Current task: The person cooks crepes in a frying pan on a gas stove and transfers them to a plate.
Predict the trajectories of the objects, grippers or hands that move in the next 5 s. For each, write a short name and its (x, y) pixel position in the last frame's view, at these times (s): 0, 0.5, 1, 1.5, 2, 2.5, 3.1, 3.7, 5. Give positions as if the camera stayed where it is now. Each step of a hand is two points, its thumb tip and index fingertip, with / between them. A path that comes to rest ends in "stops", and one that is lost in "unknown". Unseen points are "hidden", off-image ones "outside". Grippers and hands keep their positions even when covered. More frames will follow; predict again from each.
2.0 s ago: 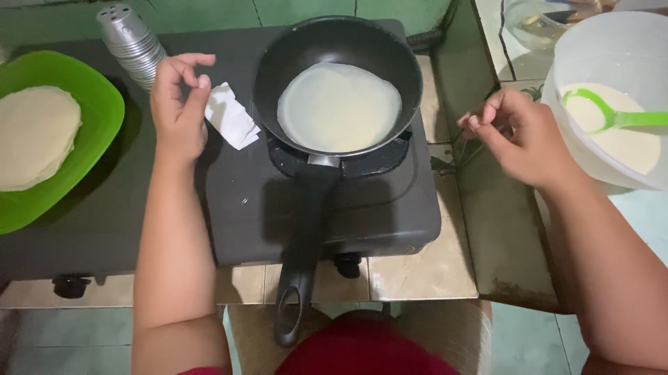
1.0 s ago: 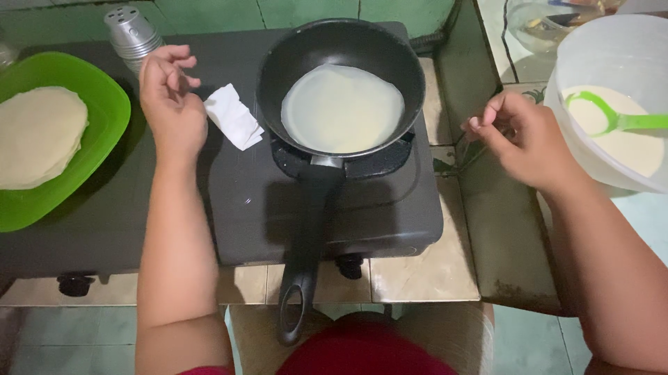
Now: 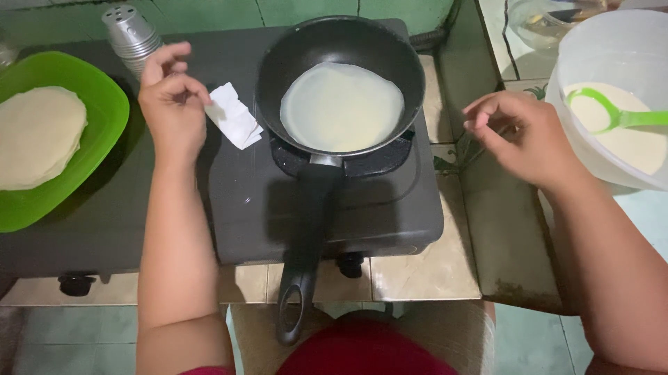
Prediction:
left hand: (200, 97)/(206, 95) (203, 98)/(212, 96) (222, 86)/(215, 90) (217, 85)/(214, 89) (204, 92)/(216, 98) (225, 93)/(221, 87) (216, 76)/(215, 67) (226, 81)/(220, 83) (212, 85)/(221, 84)
right hand: (478, 127)/(481, 124) (481, 127)/(485, 123) (478, 127)/(481, 123) (482, 125)/(490, 123) (487, 122)/(491, 123) (470, 132)/(471, 123) (474, 129)/(463, 103) (471, 126)/(465, 106) (488, 130)/(470, 125)

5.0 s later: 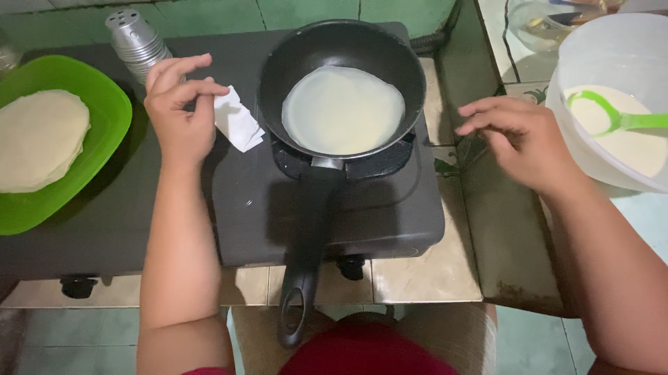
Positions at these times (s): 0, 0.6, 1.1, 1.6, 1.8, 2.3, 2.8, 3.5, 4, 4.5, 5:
green plastic ladle: (637, 122) (637, 122) (637, 122) (637, 122) outside outside outside outside outside outside outside
translucent white mixing bowl: (622, 102) (622, 102) (622, 102) (622, 102) (622, 102) (653, 81) (641, 85) (647, 89) stops
left hand: (214, 88)/(222, 87) (188, 76)/(188, 55) (131, 114)/(170, 95) (494, 236)/(496, 211) (589, 137)/(599, 94) (581, 81)/(568, 15) (582, 164)/(567, 67) (600, 162)/(566, 68) (611, 145)/(566, 64) (610, 145)/(564, 73) (605, 144)/(562, 69)

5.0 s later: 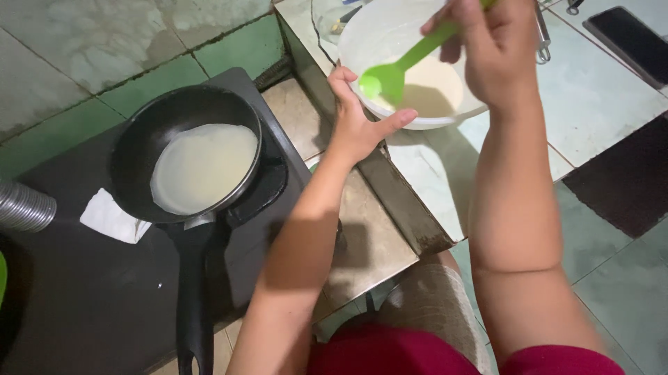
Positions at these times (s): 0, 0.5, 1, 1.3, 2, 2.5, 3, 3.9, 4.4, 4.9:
green plastic ladle: (424, 48) (426, 38) (402, 38) (429, 35) (406, 36) (450, 20) (427, 32) (466, 22) (431, 52) (452, 29)
left hand: (410, 114)/(354, 73) (410, 113)/(353, 73) (409, 114)/(354, 71) (396, 111)/(350, 69) (388, 106)/(350, 70) (389, 99)/(348, 67) (396, 109)/(352, 78) (347, 88)/(332, 65) (361, 102)/(335, 59) (376, 113)/(329, 80)
right hand: outside/(447, 22) (425, 3)/(432, 3) (408, 22)/(414, 28) outside/(451, 7) (411, 17)/(411, 21) outside/(460, 9) (412, 16)/(421, 21) (457, 2)/(449, 8) (441, 17)/(434, 26) (436, 10)/(439, 12)

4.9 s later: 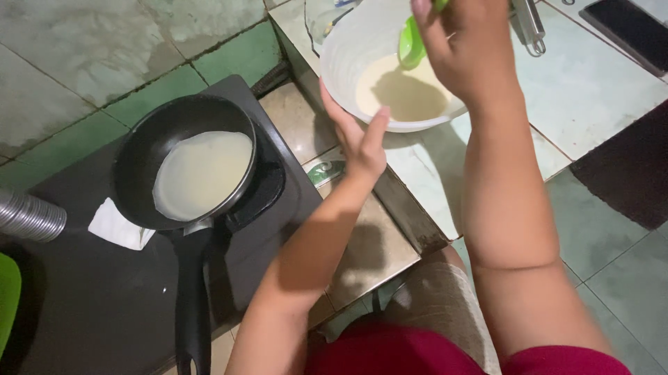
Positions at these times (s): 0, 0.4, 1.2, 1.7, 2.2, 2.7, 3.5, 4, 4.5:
green plastic ladle: (426, 21) (397, 44) (389, 35) (430, 22) (401, 29) (386, 30) (418, 13) (424, 55) (440, 33)
left hand: (373, 110)/(325, 78) (358, 103)/(325, 64) (372, 112)/(328, 70) (355, 99)/(317, 58) (372, 111)/(334, 74) (369, 112)/(334, 74) (364, 111)/(327, 78) (358, 107)/(319, 66) (365, 102)/(326, 65)
right hand: (427, 2)/(430, 4) (415, 21)/(414, 25) (387, 27)/(396, 28) outside/(436, 6) (396, 12)/(406, 14) (388, 26)/(397, 28) outside/(428, 1) outside/(450, 9) outside

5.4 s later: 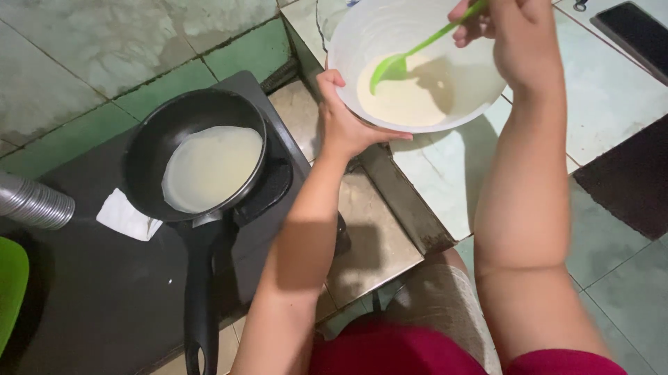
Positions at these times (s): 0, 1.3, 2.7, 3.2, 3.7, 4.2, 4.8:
green plastic ladle: (433, 39) (449, 7) (416, 52) (446, 24) (479, 51) (452, 33) (471, 28)
left hand: (408, 130)/(341, 78) (409, 129)/(342, 79) (406, 128)/(339, 83) (408, 130)/(343, 83) (413, 131)/(345, 86) (408, 128)/(341, 83) (392, 135)/(335, 75)
right hand: outside/(472, 0) outside (445, 9)/(434, 22) outside/(476, 2) outside/(507, 1) outside outside/(512, 4)

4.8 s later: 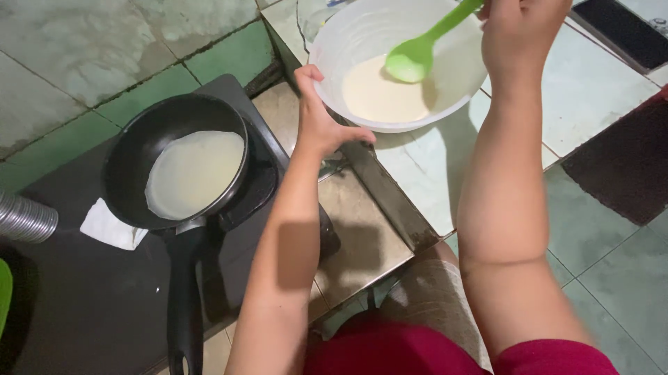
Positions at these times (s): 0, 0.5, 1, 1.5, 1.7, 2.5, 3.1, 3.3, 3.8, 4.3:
green plastic ladle: (449, 23) (422, 31) (444, 53) (412, 46) (442, 43) (446, 34) (414, 53) (428, 35) (433, 15) (432, 20)
left hand: (377, 132)/(317, 74) (342, 87)/(313, 51) (330, 91)/(308, 59) (333, 89)/(310, 59) (328, 87)/(310, 60) (347, 91)/(352, 79) (340, 94)/(348, 75) (342, 94)/(349, 74) (345, 95)/(344, 73) (337, 102)/(319, 65)
right hand: outside outside/(461, 0) outside outside/(439, 3) outside outside outside outside outside outside

